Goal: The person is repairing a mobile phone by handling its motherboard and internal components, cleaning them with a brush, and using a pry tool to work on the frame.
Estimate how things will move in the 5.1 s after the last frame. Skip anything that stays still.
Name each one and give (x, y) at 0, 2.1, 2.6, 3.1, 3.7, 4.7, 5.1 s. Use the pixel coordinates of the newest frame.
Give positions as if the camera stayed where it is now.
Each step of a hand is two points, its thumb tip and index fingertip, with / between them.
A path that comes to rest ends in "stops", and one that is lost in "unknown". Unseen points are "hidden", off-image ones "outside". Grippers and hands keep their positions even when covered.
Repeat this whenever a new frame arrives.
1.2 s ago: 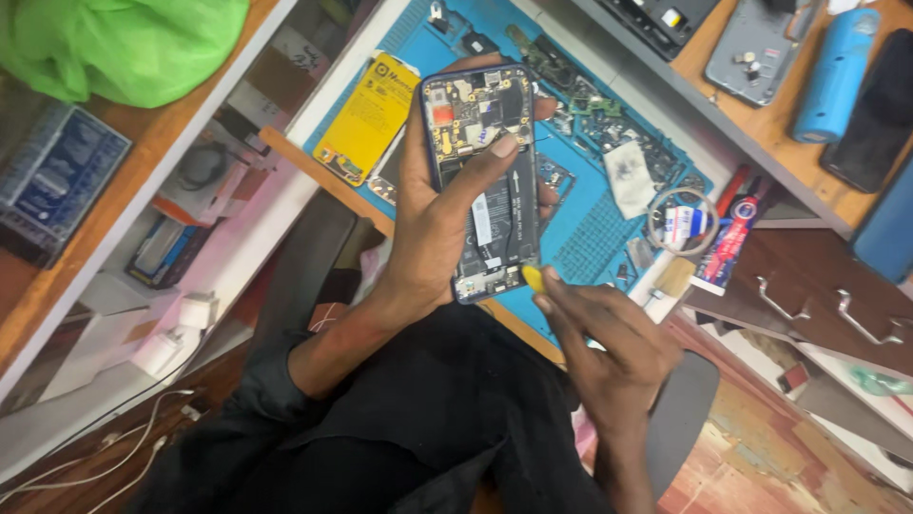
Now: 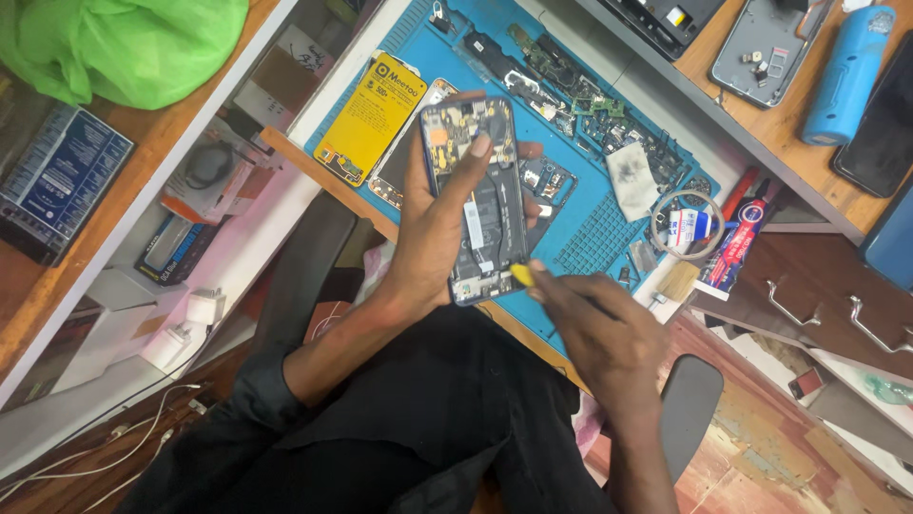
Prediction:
opened blue phone with exposed battery and motherboard: (479, 203) (466, 252) (470, 255) (475, 263) (478, 260) (468, 168) (491, 179)
yellow and pink toothbrush: (573, 310) hidden hidden hidden hidden (642, 293) (603, 313)
left hand: (482, 140)/(481, 98) (473, 201)/(474, 176) (478, 207)/(475, 175) (487, 215)/(486, 184) (490, 206)/(493, 179) (444, 96)/(468, 65) (476, 113)/(490, 70)

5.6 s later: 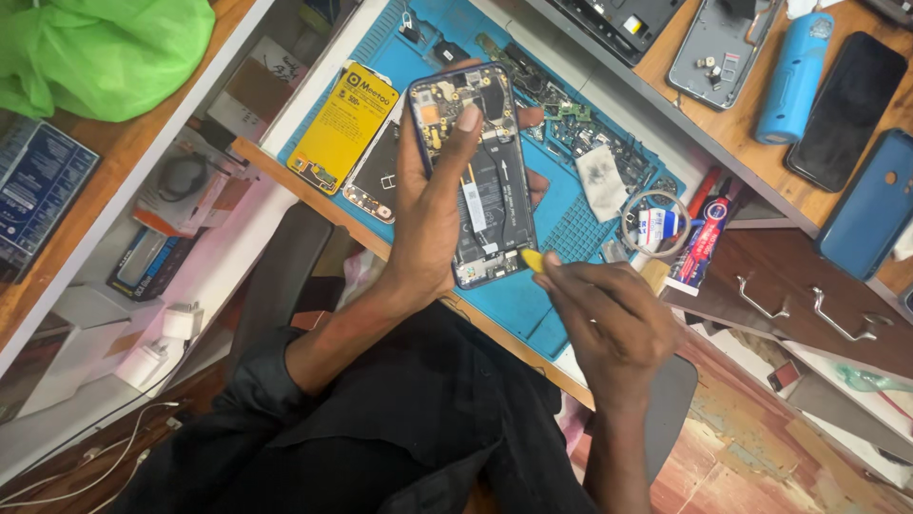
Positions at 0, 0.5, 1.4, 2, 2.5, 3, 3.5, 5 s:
opened blue phone with exposed battery and motherboard: (475, 178) (477, 185) (486, 195) (498, 216) (532, 258) (525, 269) (519, 273) (520, 288)
yellow and pink toothbrush: (588, 306) (595, 309) (588, 307) (617, 326) (710, 233) (690, 221) (675, 234) (678, 239)
left hand: (469, 115)/(480, 80) (472, 124)/(482, 96) (488, 132)/(498, 104) (505, 158)/(515, 131) (555, 215)/(562, 175) (556, 224)/(559, 182) (552, 225)/(549, 182) (561, 239)/(564, 205)
right hand: (539, 276)/(551, 259) (536, 286)/(546, 271) (539, 291)/(546, 277) (563, 325)/(570, 304) (654, 217)/(658, 208) (619, 222)/(608, 224) (607, 235)/(601, 237) (595, 247)/(603, 254)

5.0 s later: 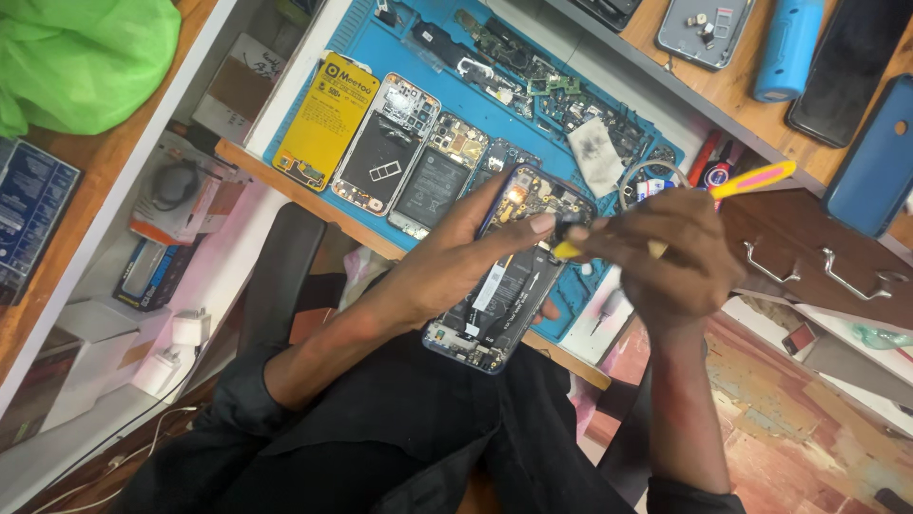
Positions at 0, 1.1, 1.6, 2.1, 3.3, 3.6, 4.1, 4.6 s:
opened blue phone with exposed battery and motherboard: (509, 271) (497, 267) (493, 263) (494, 262) (439, 176) (453, 185) (459, 188) (459, 194)
yellow and pink toothbrush: (673, 208) (667, 201) (645, 212) (637, 203) (586, 343) (597, 322) (580, 299) (564, 293)
left hand: (546, 218)/(553, 181) (530, 207)/(552, 167) (520, 203)/(520, 158) (516, 205)/(528, 166) (410, 112)/(441, 87) (422, 123)/(449, 91) (444, 133)/(453, 89) (442, 131)/(454, 94)
right hand: (587, 224)/(595, 230) (598, 200)/(591, 207) (580, 210)/(573, 219) (573, 207)/(565, 215) (556, 313)/(575, 297) (554, 288)/(566, 279) (542, 283)/(542, 277) (535, 283)/(528, 269)

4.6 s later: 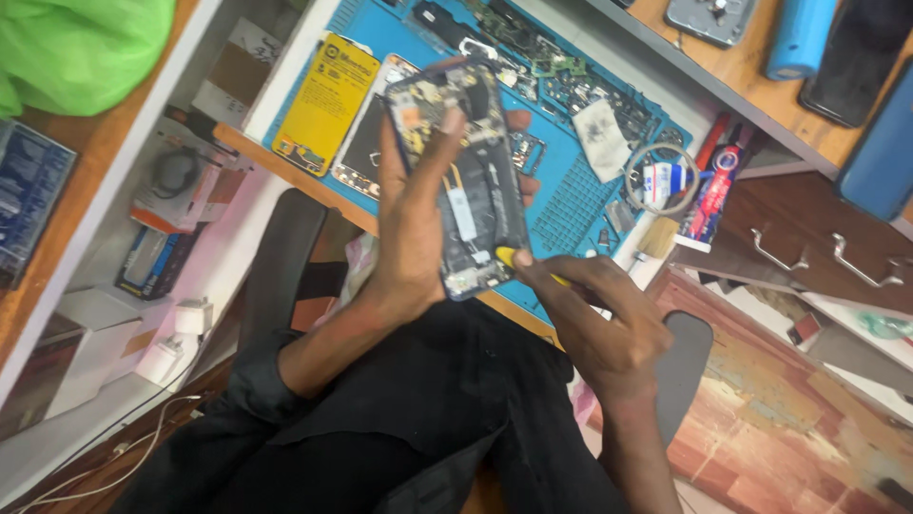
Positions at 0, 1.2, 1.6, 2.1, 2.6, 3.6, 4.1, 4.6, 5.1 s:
opened blue phone with exposed battery and motherboard: (462, 181) (469, 180) (470, 181) (470, 191) (421, 167) (456, 215) (487, 164) (503, 145) (514, 139)
yellow and pink toothbrush: (568, 284) (602, 318) (591, 293) (575, 275) (723, 289) (816, 66) (818, 41) stops
left hand: (445, 115)/(457, 77) (445, 114)/(461, 75) (447, 119)/(465, 75) (459, 127)/(468, 85) (401, 104)/(414, 77) (447, 148)/(460, 130) (478, 96)/(497, 60) (523, 167)/(461, 52) (557, 242)/(459, 69)
right hand: (538, 274)/(531, 259) (585, 285)/(599, 274) (580, 274)/(589, 273) (545, 272)/(536, 273) (749, 252)/(771, 236) outside (579, 232)/(529, 235) (563, 252)/(544, 207) (597, 252)/(566, 213)

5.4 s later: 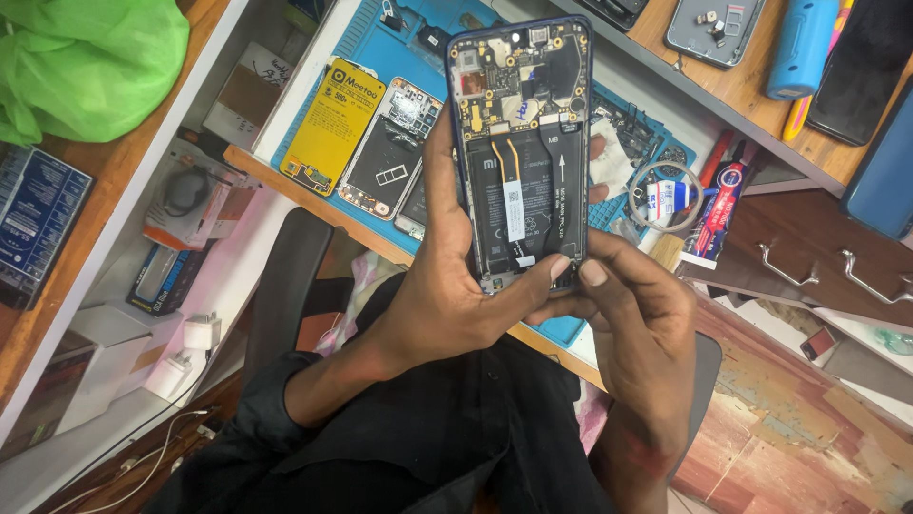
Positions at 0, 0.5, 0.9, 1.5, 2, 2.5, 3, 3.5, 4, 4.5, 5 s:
opened blue phone with exposed battery and motherboard: (522, 161) (509, 165) (500, 161) (498, 161) (504, 160) (506, 164) (511, 187) (506, 191) (505, 198) (507, 212) (502, 206)
left hand: (560, 259)/(463, 98) (555, 257)/(453, 113) (545, 257)/(430, 114) (543, 259)/(436, 110) (546, 257)/(453, 96) (560, 273)/(444, 98) (566, 302)/(406, 132) (569, 311)/(397, 144) (570, 313)/(387, 154) (563, 318)/(381, 191) (554, 314)/(369, 164)
right hand: (593, 267)/(567, 233) (583, 256)/(557, 233) (577, 265)/(550, 230) (573, 271)/(559, 220) (578, 272)/(569, 218) (566, 284)/(581, 229) (576, 298)/(592, 248) (588, 312)/(601, 258) (586, 312)/(600, 266) stops

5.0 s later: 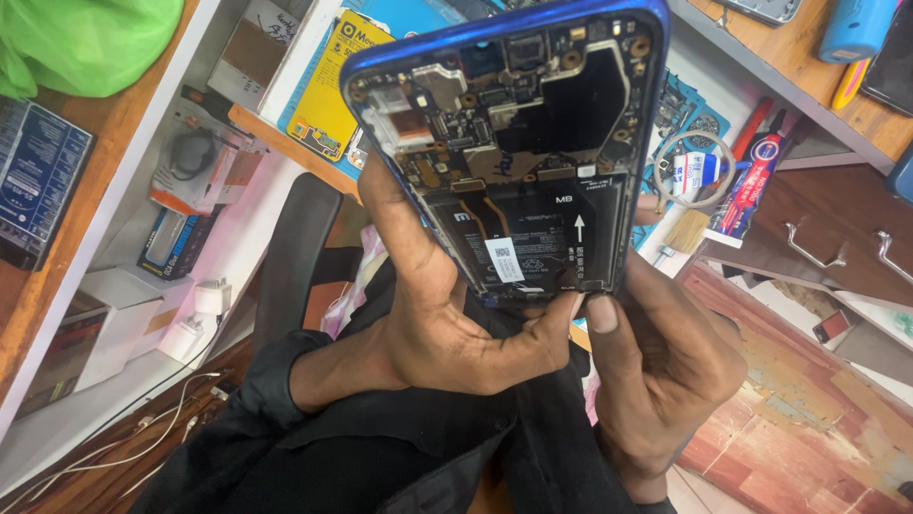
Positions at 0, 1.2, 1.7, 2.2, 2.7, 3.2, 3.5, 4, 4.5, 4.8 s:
opened blue phone with exposed battery and motherboard: (519, 178) (523, 179) (529, 182) (527, 182) (539, 189) (526, 140) (547, 153) (562, 175) (536, 141) (531, 133)
left hand: (572, 300)/(372, 127) (575, 308)/(384, 134) (580, 298)/(361, 150) (581, 298)/(360, 141) (579, 290)/(402, 139) (580, 257)/(444, 87) (575, 269)/(448, 113) (568, 279)/(449, 136) (568, 269)/(439, 94) (570, 261)/(441, 91)
right hand: (602, 294)/(623, 249) (596, 299)/(616, 253) (595, 292)/(617, 252) (596, 296)/(621, 248) (593, 283)/(611, 245) (579, 259)/(595, 209) stops

